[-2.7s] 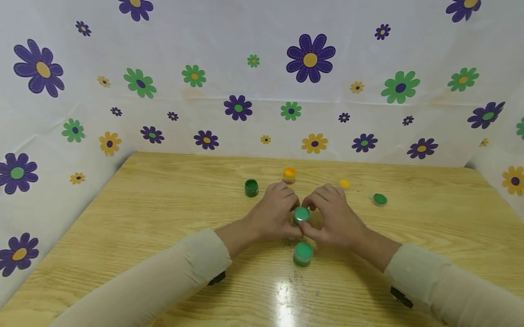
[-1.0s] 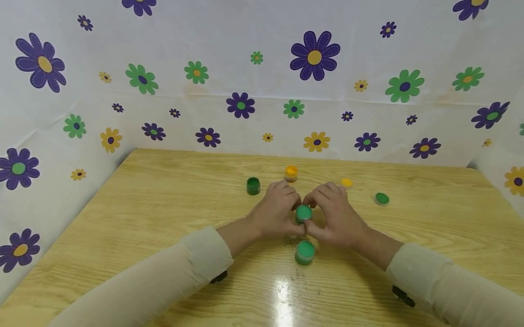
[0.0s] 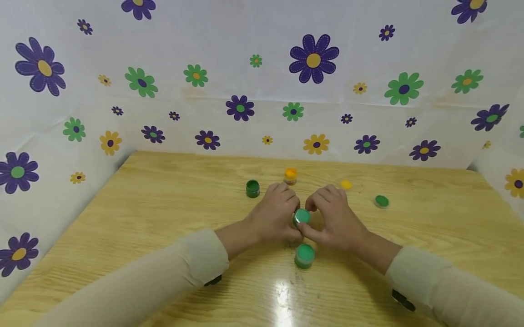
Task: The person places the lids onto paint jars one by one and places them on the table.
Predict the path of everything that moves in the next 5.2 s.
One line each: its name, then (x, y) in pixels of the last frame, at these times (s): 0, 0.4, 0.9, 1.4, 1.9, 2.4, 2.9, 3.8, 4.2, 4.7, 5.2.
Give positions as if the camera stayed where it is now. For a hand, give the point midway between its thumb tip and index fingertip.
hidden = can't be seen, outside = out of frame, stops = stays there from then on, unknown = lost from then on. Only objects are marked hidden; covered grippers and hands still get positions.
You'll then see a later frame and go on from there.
green paint jar: (301, 220) (301, 220) (300, 221) (299, 221) (302, 222) (301, 221) (302, 222) (301, 222) (301, 223) (300, 223) (287, 227)
light green lid: (302, 215) (302, 216) (302, 216) (301, 216) (303, 219) (302, 217) (303, 218) (303, 218) (302, 219) (302, 219) (288, 223)
left hand: (287, 217) (288, 218) (287, 218) (287, 219) (288, 221) (289, 219) (290, 220) (290, 220) (291, 221) (290, 221) (275, 223)
right hand: (292, 213) (292, 214) (290, 215) (292, 216) (294, 218) (292, 215) (293, 217) (293, 217) (293, 218) (291, 217) (290, 237)

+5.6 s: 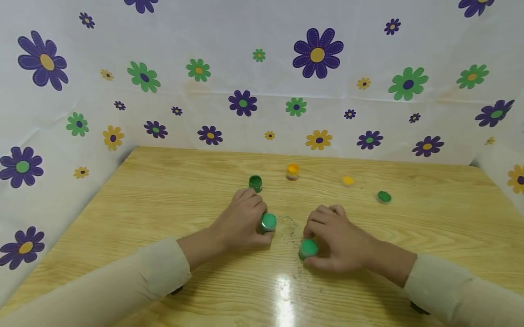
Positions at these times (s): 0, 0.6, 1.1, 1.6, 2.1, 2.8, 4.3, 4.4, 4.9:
light green paint jar with lid: (309, 249) (351, 231) (388, 212) (417, 196) (446, 199) (449, 200) stops
green paint jar: (268, 224) (237, 214) (217, 200) (191, 186) (171, 183) (170, 187) stops
light green lid: (269, 221) (238, 210) (216, 196) (190, 182) (170, 180) (168, 184) stops
left hand: (258, 221) (231, 213) (212, 201) (188, 189) (169, 185) (170, 187) (247, 187) (247, 187) (246, 191)
right hand: (296, 246) (335, 227) (370, 211) (396, 196) (423, 197) (424, 193) (366, 196) (366, 196) (362, 195)

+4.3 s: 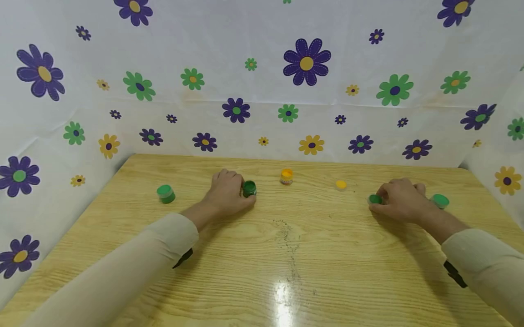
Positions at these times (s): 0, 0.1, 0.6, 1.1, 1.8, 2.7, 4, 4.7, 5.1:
dark green paint jar: (249, 189) (249, 189) (248, 195) (249, 206) (284, 220) (293, 229) stops
dark green lid: (375, 200) (375, 200) (372, 199) (353, 209) (316, 219) (301, 227) (299, 231) (296, 225) (298, 226)
left hand: (242, 192) (241, 192) (240, 196) (242, 208) (273, 223) (283, 229) (284, 234) (285, 227) (286, 228)
right hand: (358, 199) (358, 199) (354, 198) (336, 209) (303, 219) (292, 224) (290, 230) (287, 224) (289, 226)

